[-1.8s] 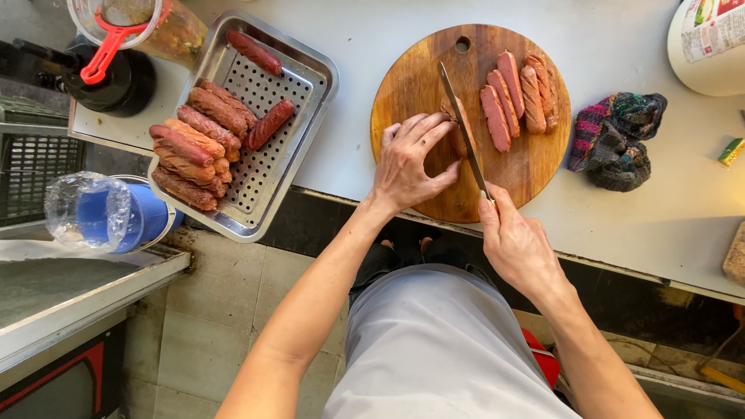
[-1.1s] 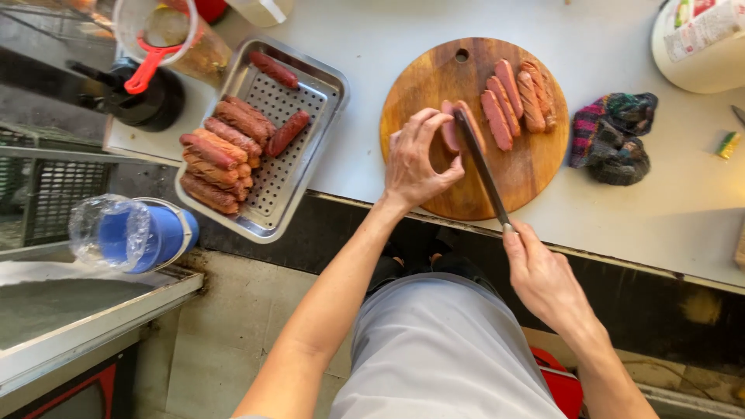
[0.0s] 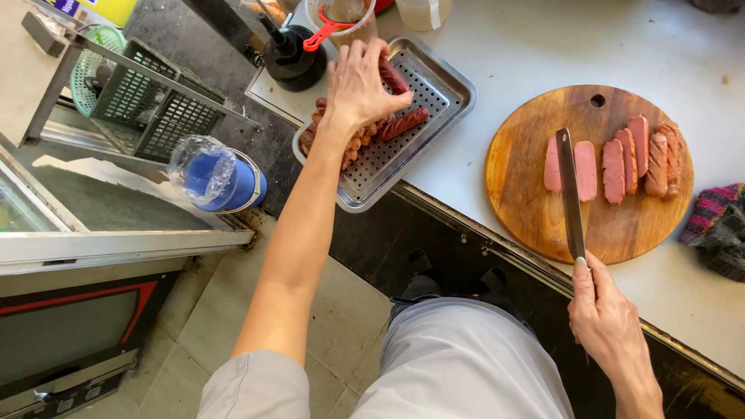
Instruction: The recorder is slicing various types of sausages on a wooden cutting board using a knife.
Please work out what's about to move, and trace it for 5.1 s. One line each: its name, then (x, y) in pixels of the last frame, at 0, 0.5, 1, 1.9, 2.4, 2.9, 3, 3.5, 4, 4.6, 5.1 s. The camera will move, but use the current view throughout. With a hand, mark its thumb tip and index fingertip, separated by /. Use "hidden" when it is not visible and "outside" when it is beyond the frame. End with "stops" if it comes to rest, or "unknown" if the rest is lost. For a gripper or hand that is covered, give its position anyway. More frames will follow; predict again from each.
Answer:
kitchen knife: (573, 203) (627, 202) (673, 206) (671, 215) (678, 217) (598, 207) (585, 201) (626, 222) (642, 223) (643, 216) (658, 208)
dark red whole sausage: (393, 77) (408, 76) (424, 76) (363, 103) stops
light brown sausage half: (553, 164) (553, 164) (553, 164) (553, 164) (553, 164) (528, 158) (516, 163) (509, 161) (502, 159) stops
pink sausage half: (585, 171) (585, 171) (585, 171) (585, 171) (585, 171) (545, 172) (534, 175) (538, 179) (523, 180) stops
pink sausage half: (613, 171) (613, 171) (613, 171) (613, 171) (613, 171) (560, 173) (549, 175) (549, 178) (542, 176) (533, 174) (533, 174)
reddish sausage half: (627, 161) (627, 161) (627, 161) (627, 161) (627, 161) (569, 159) (553, 160) (558, 161) (555, 161) stops
pink sausage half: (638, 144) (638, 144) (638, 144) (638, 144) (638, 144) (574, 138) (555, 143) (560, 142) (551, 145) stops
scored brown sausage half: (656, 164) (656, 164) (656, 164) (656, 164) (656, 164) (590, 151) (574, 152) (579, 148) stops
scored brown sausage half: (672, 156) (672, 156) (672, 156) (672, 156) (672, 156) hidden hidden hidden (607, 188) (620, 182) (657, 191)
left hand: (405, 98)/(383, 53) (480, 128)/(460, 91) (577, 172)/(558, 115) (373, 126)/(356, 59) (503, 165)/(480, 109) (531, 186)/(533, 124) (529, 183)/(534, 127) (561, 175)/(551, 128) (599, 205)/(631, 150) (595, 204)/(589, 186) (615, 222)/(625, 192)
right hand: (577, 265)/(579, 256) (618, 268)/(620, 257) (657, 270)/(673, 259) (654, 275)/(666, 266) (660, 275)/(672, 266) (588, 253)/(602, 235) (582, 253)/(594, 235) (614, 283)/(623, 267) (632, 285)/(636, 271) (634, 280)/(639, 260) (649, 276)/(649, 265)

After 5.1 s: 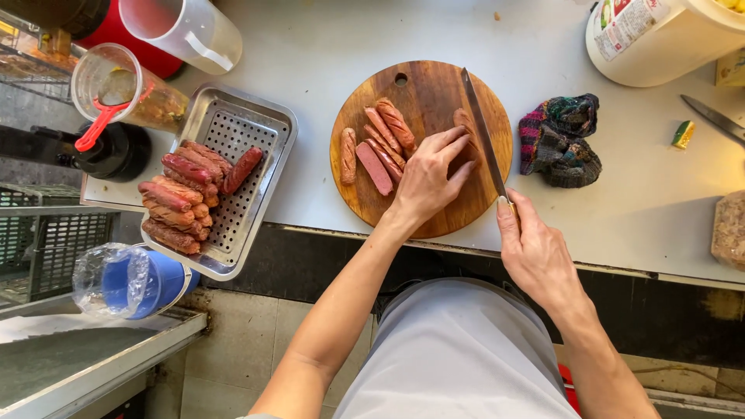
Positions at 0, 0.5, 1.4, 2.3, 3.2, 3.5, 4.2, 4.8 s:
kitchen knife: (487, 142) (481, 148) (482, 157) (494, 139) (475, 141) (471, 138) (475, 155) (467, 139)
scored brown sausage half: (395, 123) (395, 123) (395, 123) (394, 110) (460, 129) (457, 131) stops
scored brown sausage half: (467, 133) (466, 134) (461, 130) (486, 124) stops
left hand: (469, 166)/(464, 136) (467, 170)/(465, 136) (464, 170)/(463, 135) (449, 155)/(431, 110) (464, 168)/(451, 128) (462, 167)/(450, 127) (458, 167)/(449, 126) (457, 164)/(444, 125)
right hand: (503, 207)/(509, 192) (499, 209)/(505, 195) (500, 219)/(505, 211) (508, 204)/(512, 192) (497, 202)/(501, 188) (495, 201)/(499, 186) (499, 214)/(504, 204) (489, 196)/(492, 186)

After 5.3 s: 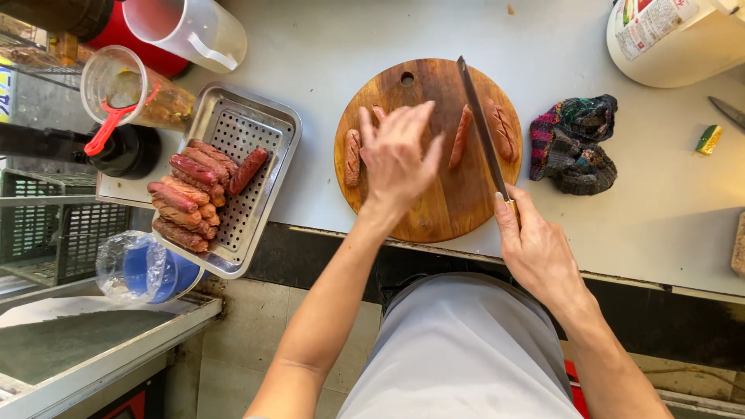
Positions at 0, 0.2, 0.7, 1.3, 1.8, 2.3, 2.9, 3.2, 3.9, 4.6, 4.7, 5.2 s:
kitchen knife: (485, 134) (453, 157) (481, 150) (463, 148) (466, 160) (458, 137) (473, 139) (442, 157) (464, 151) (451, 147) (451, 147) (455, 155)
pink sausage half: (385, 117) (385, 117) (385, 117) (385, 117) (385, 117) (385, 117) (385, 117) (392, 122) (434, 141) (429, 136) stops
scored brown sausage half: (460, 136) (460, 136) (479, 121) stops
scored brown sausage half: (406, 130) (407, 132) (456, 137) (471, 132) stops
left hand: (448, 148)/(429, 106) (419, 159)/(391, 112) (464, 174)/(436, 113) (454, 173)/(446, 132) (453, 172)/(446, 131) (455, 171)/(444, 131) (434, 153)/(421, 126) (400, 104)/(381, 109) (444, 164)/(449, 146) (440, 170)/(436, 131) stops
right hand: (499, 202)/(505, 188) (481, 220)/(484, 204) (500, 213)/(506, 201) (481, 210)/(490, 195) (485, 226)/(493, 207) (475, 202)/(482, 185) (482, 205)/(492, 178) (468, 217)/(474, 192) (475, 216)/(482, 198) (469, 213)/(477, 191) (469, 213)/(477, 193) (472, 222)/(482, 201)

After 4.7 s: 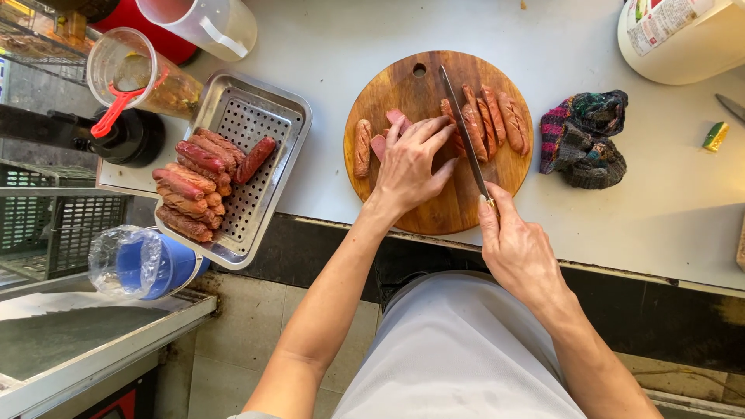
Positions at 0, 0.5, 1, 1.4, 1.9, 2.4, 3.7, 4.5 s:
kitchen knife: (467, 140) (469, 148) (469, 146) (475, 134) (469, 146) (465, 145) (447, 133) (475, 162)
reddish sausage half: (397, 120) (397, 120) (403, 114) (409, 109) (417, 102) (444, 131) (438, 134) (470, 120)
pink sausage half: (452, 123) (451, 121) (436, 117) (467, 127) (467, 127) (467, 127) hidden hidden
left hand: (452, 163)/(450, 123) (456, 163)/(452, 126) (445, 157)/(435, 123) (426, 137)/(409, 112) (427, 114)/(420, 99) (450, 167)/(439, 131) (450, 172)/(433, 127) (485, 147)/(469, 127)
right hand: (483, 205)/(490, 186) (486, 215)/(494, 195) (488, 206)/(495, 187) (489, 203)/(495, 183) (489, 210)/(494, 191) (485, 210)/(490, 188) (471, 198)/(476, 179) (485, 223)/(493, 187)

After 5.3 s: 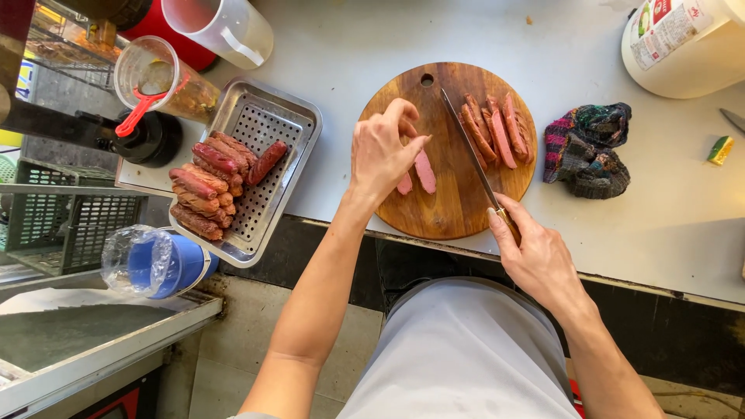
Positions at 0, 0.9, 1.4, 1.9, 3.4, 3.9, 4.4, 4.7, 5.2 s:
kitchen knife: (473, 155) (475, 154) (462, 154) (456, 159) (459, 157) (454, 159) (450, 158) (449, 159) (456, 172)
pink sausage half: (403, 180) hidden hidden hidden (406, 172) (431, 151) (432, 151) (431, 149) (429, 143)
pink sausage half: (424, 169) (444, 116) (442, 149) (439, 148) (459, 144) stops
left hand: (433, 144)/(415, 130) (449, 138)/(450, 127) (451, 176)/(439, 140) (451, 178)/(440, 139) (418, 182)/(399, 175) (447, 174)/(437, 158) (440, 174)/(434, 144) stops
right hand: (493, 219)/(499, 196) (493, 216)/(500, 195) (485, 218)/(491, 199) (478, 223)/(485, 202) (480, 221)/(486, 200) (476, 222)/(482, 198) (471, 220)/(478, 199) (469, 221)/(476, 198) (476, 233)/(484, 209)

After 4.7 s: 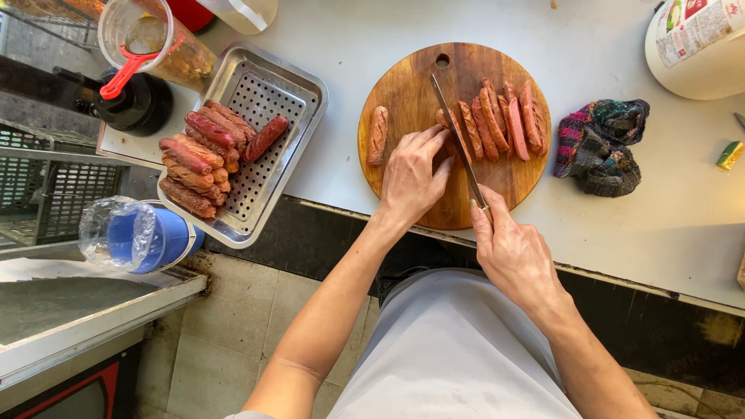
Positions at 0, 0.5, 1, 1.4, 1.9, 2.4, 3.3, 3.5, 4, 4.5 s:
kitchen knife: (460, 145) (466, 160) (460, 138) (460, 143) (456, 147) (451, 149) (454, 153) (450, 146) (468, 140) (485, 167)
light brown sausage half: (377, 135) (377, 135) (377, 135) (377, 126) (437, 139) (440, 140) (441, 146) (437, 138) (455, 136) (473, 120)
left hand: (447, 161)/(443, 129) (449, 162)/(443, 129) (445, 158)/(433, 130) (417, 150)/(405, 130) (447, 163)/(433, 139) (446, 174)/(438, 133) (446, 175)/(435, 134) (446, 172)/(432, 133) (454, 169)/(443, 130) (489, 151)/(476, 129)
right hand: (477, 212)/(485, 188) (482, 224)/(491, 200) (477, 197)/(482, 175) (478, 210)/(483, 183) (475, 212)/(482, 187) (473, 216)/(480, 189) (475, 218)/(480, 192) (470, 206)/(473, 182) (485, 210)/(493, 179) (495, 227)/(500, 191)

